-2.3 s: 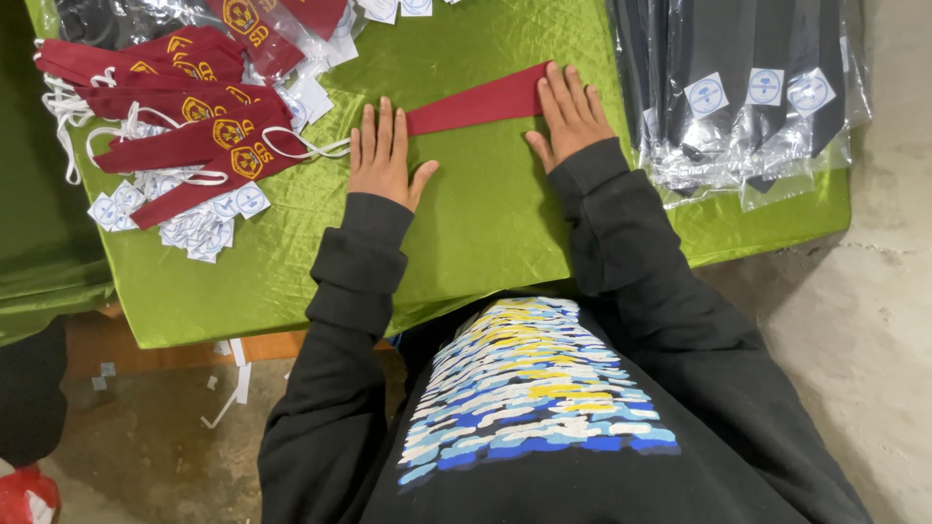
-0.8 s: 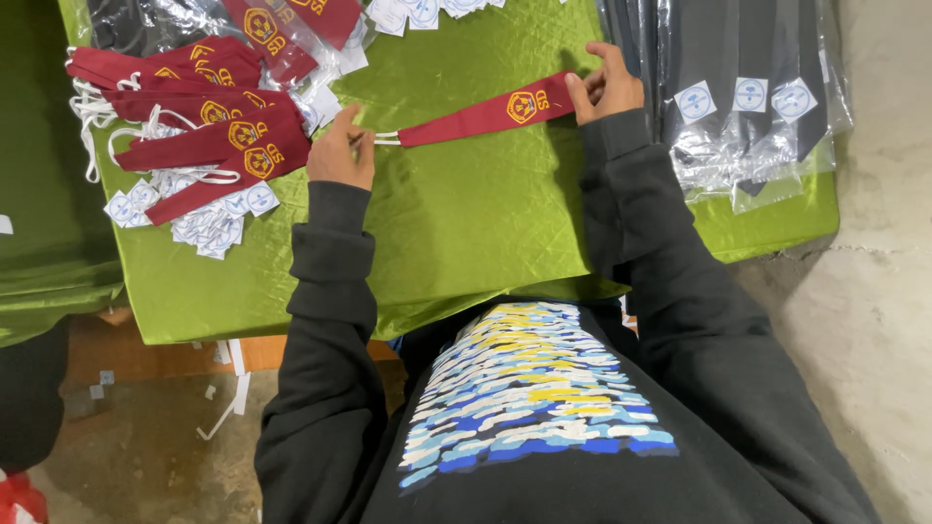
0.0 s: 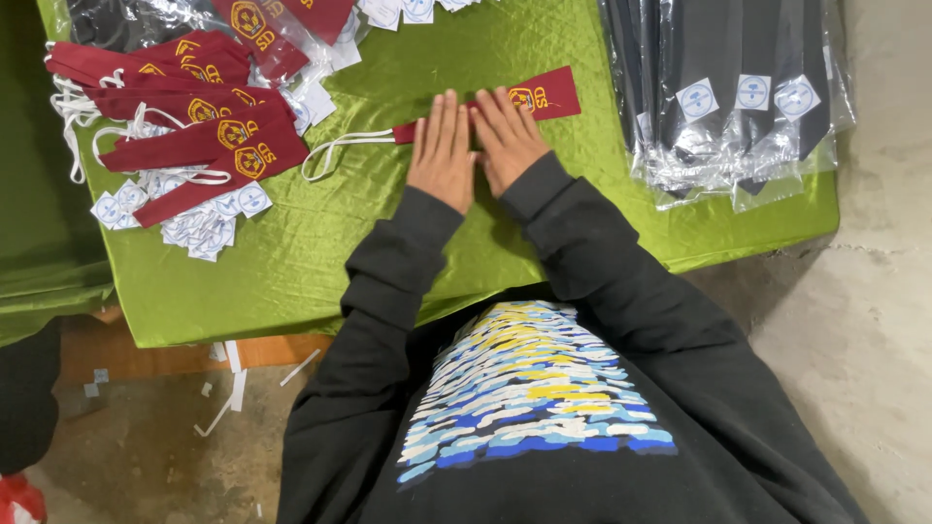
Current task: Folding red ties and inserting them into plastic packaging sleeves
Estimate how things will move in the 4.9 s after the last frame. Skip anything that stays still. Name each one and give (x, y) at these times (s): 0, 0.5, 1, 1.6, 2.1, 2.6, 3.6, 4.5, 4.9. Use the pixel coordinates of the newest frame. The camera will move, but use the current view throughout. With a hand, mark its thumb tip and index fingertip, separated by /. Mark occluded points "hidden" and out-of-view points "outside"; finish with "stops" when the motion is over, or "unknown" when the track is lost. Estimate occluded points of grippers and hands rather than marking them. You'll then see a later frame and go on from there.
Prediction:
red tie with yellow emblem and white loop: (488, 114) (488, 114) (508, 109) (475, 164) (490, 152) (483, 160) (478, 166) (479, 142) (477, 158)
left hand: (469, 152)/(456, 107) (410, 149)/(393, 116) (450, 152)/(441, 148) (465, 115)/(483, 107) (492, 167)/(505, 169) (478, 178)/(473, 185) (471, 162)/(459, 129) (478, 162)/(478, 156) (471, 179)/(458, 154)
right hand: (481, 154)/(482, 105) (541, 129)/(555, 82) (496, 137)/(485, 89) (481, 132)/(487, 133) (490, 68)/(485, 67) (485, 68)/(493, 62) (468, 79)/(473, 82) (483, 35)/(488, 30) (480, 61)/(481, 54)

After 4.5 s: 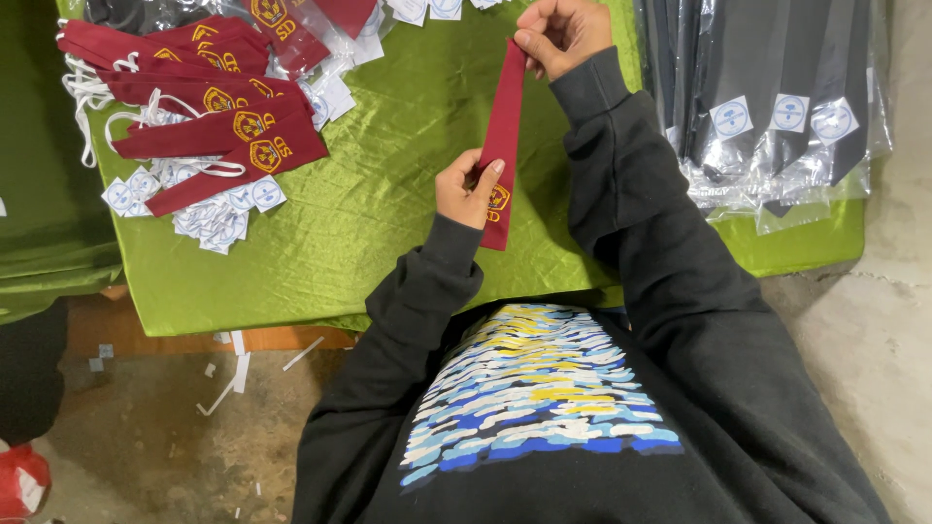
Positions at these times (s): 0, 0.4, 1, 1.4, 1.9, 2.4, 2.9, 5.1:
red tie with yellow emblem and white loop: (502, 143) (499, 157) (502, 149) (520, 147) stops
left hand: (501, 163)/(500, 156) (491, 179)/(479, 152) (506, 210)/(505, 190) (524, 210)/(531, 186) (519, 170)/(526, 146) (529, 225)/(543, 181) (550, 232)/(558, 193) (462, 155)/(469, 130)
right hand: (515, 30)/(521, 26) (507, 55)/(510, 48) (508, 51)/(516, 43) (524, 61)/(515, 45) (527, 116)/(503, 73) (525, 99)/(505, 69) (527, 96)/(505, 70) unknown

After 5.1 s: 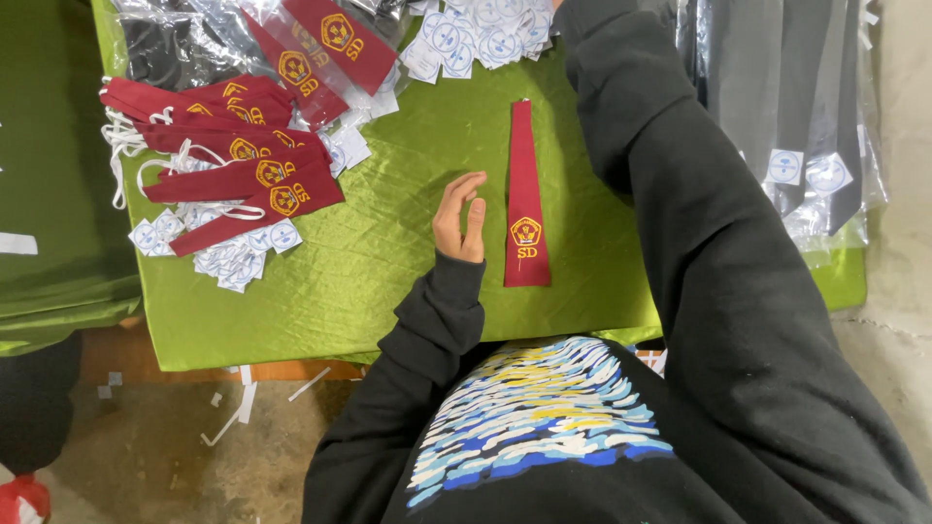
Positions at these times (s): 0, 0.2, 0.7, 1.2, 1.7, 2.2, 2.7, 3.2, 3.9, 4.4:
clear plastic sleeve: hidden hidden hidden (513, 19) (509, 19) (514, 18) (511, 22) (512, 39) (516, 74) (515, 112)
left hand: (476, 200)/(483, 177) (470, 193)/(473, 170) (508, 96)/(481, 46) (499, 90)/(494, 79) (497, 91)/(490, 83) (498, 96)/(473, 59) (489, 108)/(469, 65) (491, 149)/(489, 121) (548, 280)/(537, 253) (545, 282)/(538, 250)

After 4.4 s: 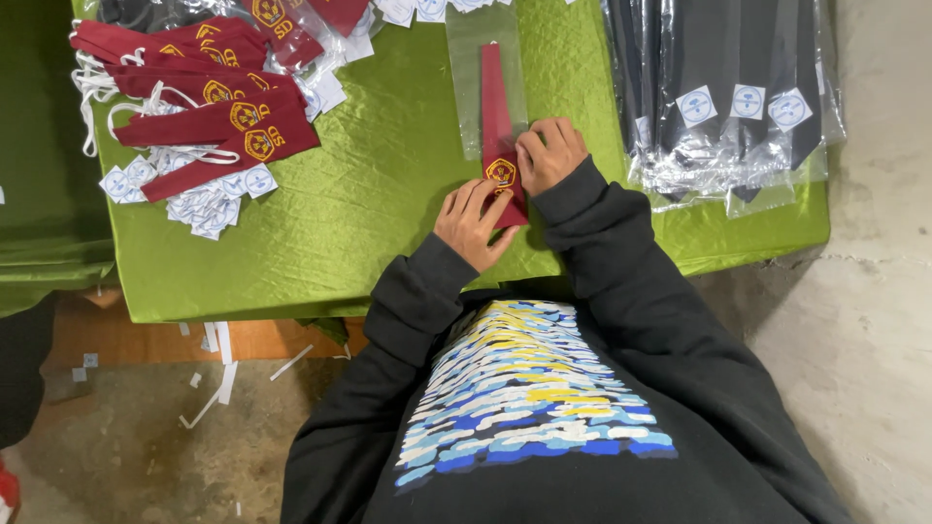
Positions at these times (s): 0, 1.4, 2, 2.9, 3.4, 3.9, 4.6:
red tie with yellow emblem and white loop: (498, 135) (493, 117) (493, 109) (494, 135) (486, 133) (475, 119) (466, 116)
clear plastic sleeve: (485, 58) (493, 105) (490, 104) (489, 134) (481, 130) (477, 114) (462, 114)
left hand: (517, 226)/(509, 193) (496, 215)/(499, 204) (497, 220)/(502, 207) (454, 235)/(458, 205) (444, 235)/(453, 204) (403, 194)/(407, 182) (460, 220)/(460, 191)
right hand: (521, 144)/(524, 145) (507, 200)/(511, 189) (510, 213)/(504, 185) (517, 172)/(515, 142) (540, 130)/(547, 99) (594, 113)/(587, 98) (466, 162)/(456, 121)

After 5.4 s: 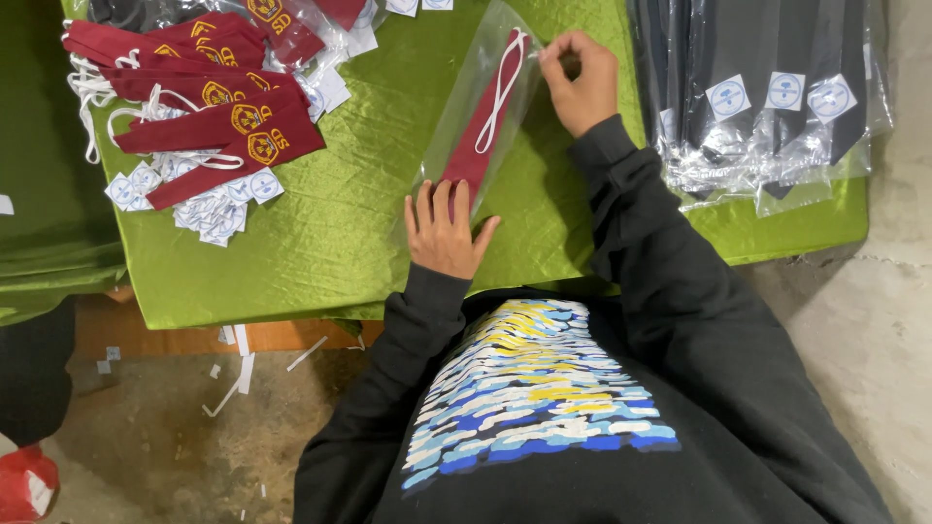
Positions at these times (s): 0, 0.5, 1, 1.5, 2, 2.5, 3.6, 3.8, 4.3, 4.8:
red tie with yellow emblem and white loop: (485, 125) (469, 55) outside outside stops
clear plastic sleeve: (478, 128) (468, 55) outside outside stops
red tie with yellow emblem and white loop: (236, 160) (236, 160) (236, 160) (236, 160) (229, 167) (418, 131) (508, 126) (509, 118) (502, 127) (496, 130)
left hand: (495, 212)/(462, 187) (452, 117)/(452, 78) outside (434, 20)/outside (316, 128)/(289, 128) (477, 140)/(473, 135) (327, 169)/(320, 160) (281, 170)/(264, 144) (319, 144)/(304, 118) (482, 179)/(456, 133)
right hand: (546, 49)/(550, 63) (586, 26)/(570, 9) (571, 68)/(563, 49) (567, 67)/(559, 56) (562, 73)/(555, 65) (498, 117)/(486, 123) (578, 95)/(589, 73) (578, 91)/(592, 72) (570, 95)/(583, 76) (537, 155)/(542, 111)

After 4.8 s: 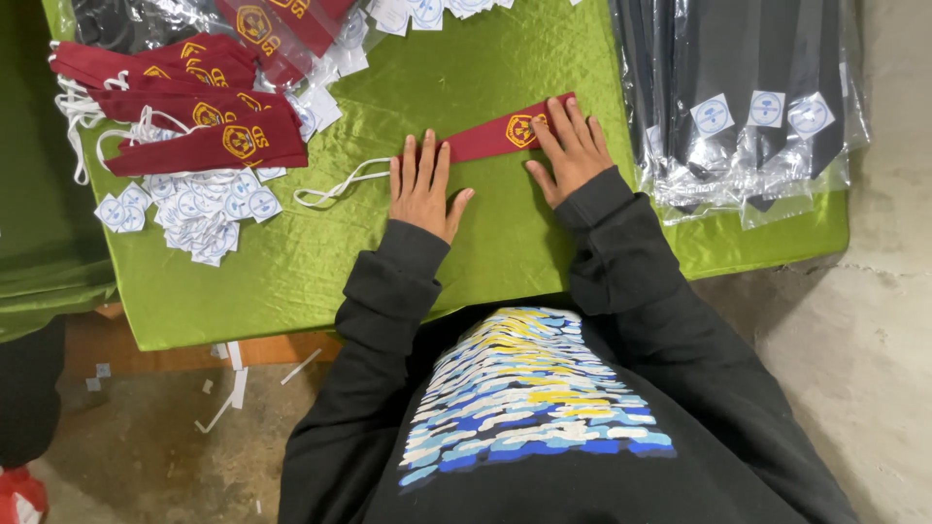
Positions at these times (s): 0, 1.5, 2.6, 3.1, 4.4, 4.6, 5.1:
red tie with yellow emblem and white loop: (488, 140) (488, 140) (509, 123) (498, 128) (492, 128) stops
left hand: (473, 190)/(447, 144) (432, 176)/(417, 151) (330, 168)/(313, 142) (283, 162)/(245, 135) (436, 165)/(433, 129) (466, 177)/(436, 132) (411, 158)/(390, 143)
right hand: (527, 165)/(531, 122) (553, 144)/(562, 120) (579, 100)/(597, 64) (571, 106)/(584, 66) (483, 158)/(479, 117) (487, 166)/(489, 116) (540, 124)/(553, 85)

